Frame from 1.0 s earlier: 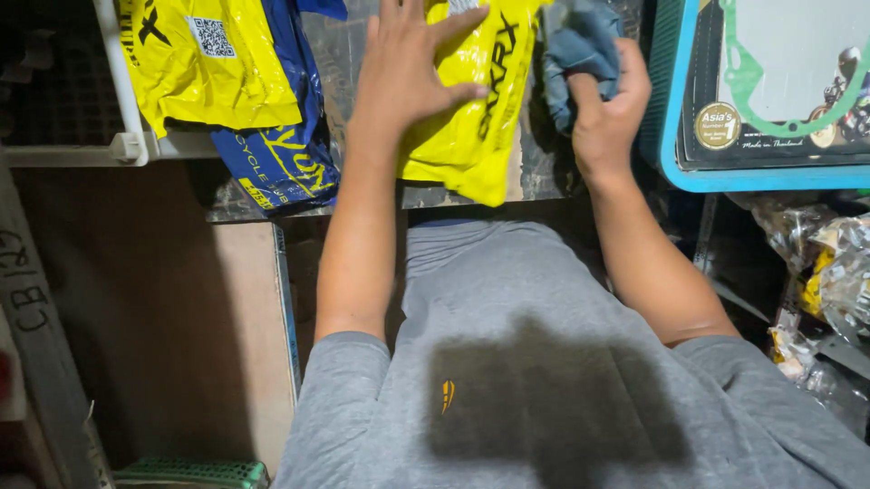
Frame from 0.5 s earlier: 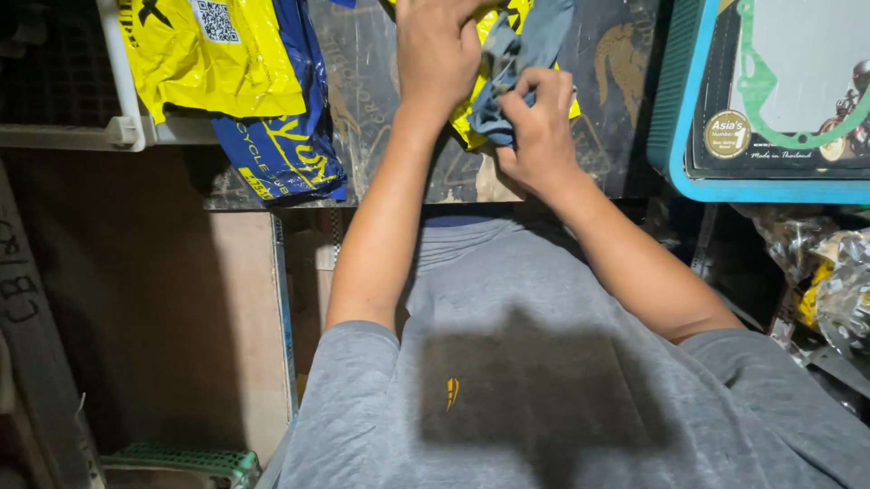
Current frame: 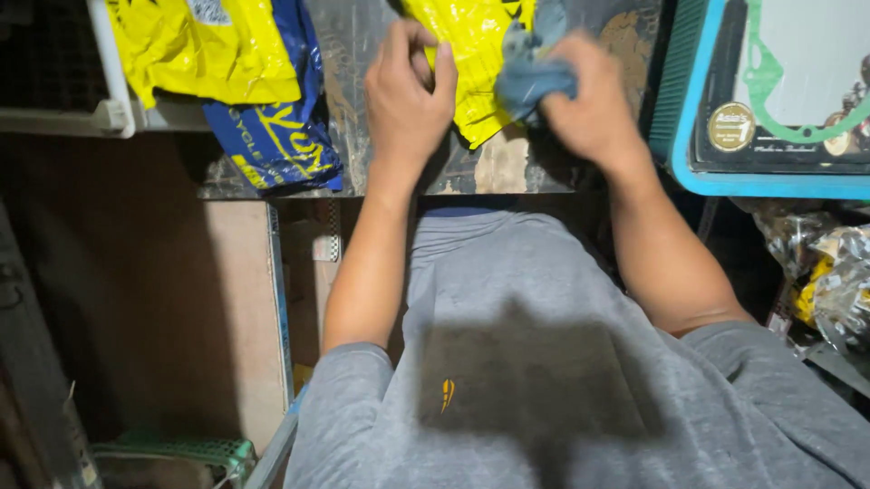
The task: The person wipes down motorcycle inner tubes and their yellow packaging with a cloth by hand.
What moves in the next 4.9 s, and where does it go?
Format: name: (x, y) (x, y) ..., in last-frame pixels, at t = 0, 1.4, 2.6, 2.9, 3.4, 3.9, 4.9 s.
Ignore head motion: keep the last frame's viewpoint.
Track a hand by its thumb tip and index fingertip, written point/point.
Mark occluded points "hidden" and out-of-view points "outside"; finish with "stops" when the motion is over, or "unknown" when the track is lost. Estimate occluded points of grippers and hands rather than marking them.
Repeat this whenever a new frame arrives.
yellow inner tube package: (472, 49) (505, 60) (430, 37) (412, 43) (418, 47) stops
blue-gray cloth: (534, 71) (475, 75) (549, 14) (540, 16) outside outside outside
left hand: (441, 51)/(428, 46) (475, 31)/(456, 44) outside outside outside outside outside
right hand: (547, 86)/(547, 79) (482, 128)/(472, 97) (545, 42)/(565, 5) (535, 44)/(537, 11) (561, 5)/outside (544, 4)/outside (500, 28)/outside

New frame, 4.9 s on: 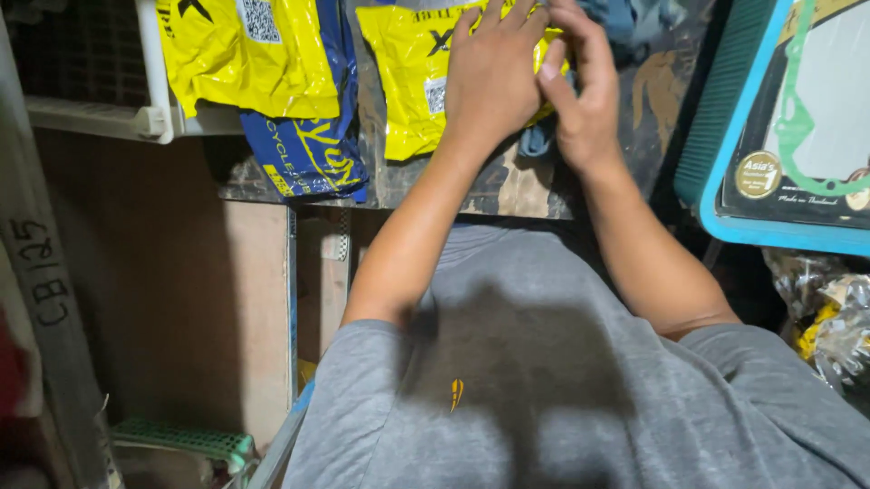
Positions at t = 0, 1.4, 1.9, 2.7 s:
yellow inner tube package: (462, 79) (465, 82) (480, 82) (476, 88)
blue-gray cloth: (612, 27) (606, 21) (619, 50) (587, 32)
left hand: (558, 44)/(547, 19) (563, 48)/(548, 17) (557, 49)/(541, 11) (558, 65)/outside
right hand: (542, 71)/(551, 18) (597, 5)/outside outside (603, 14)/(584, 6)

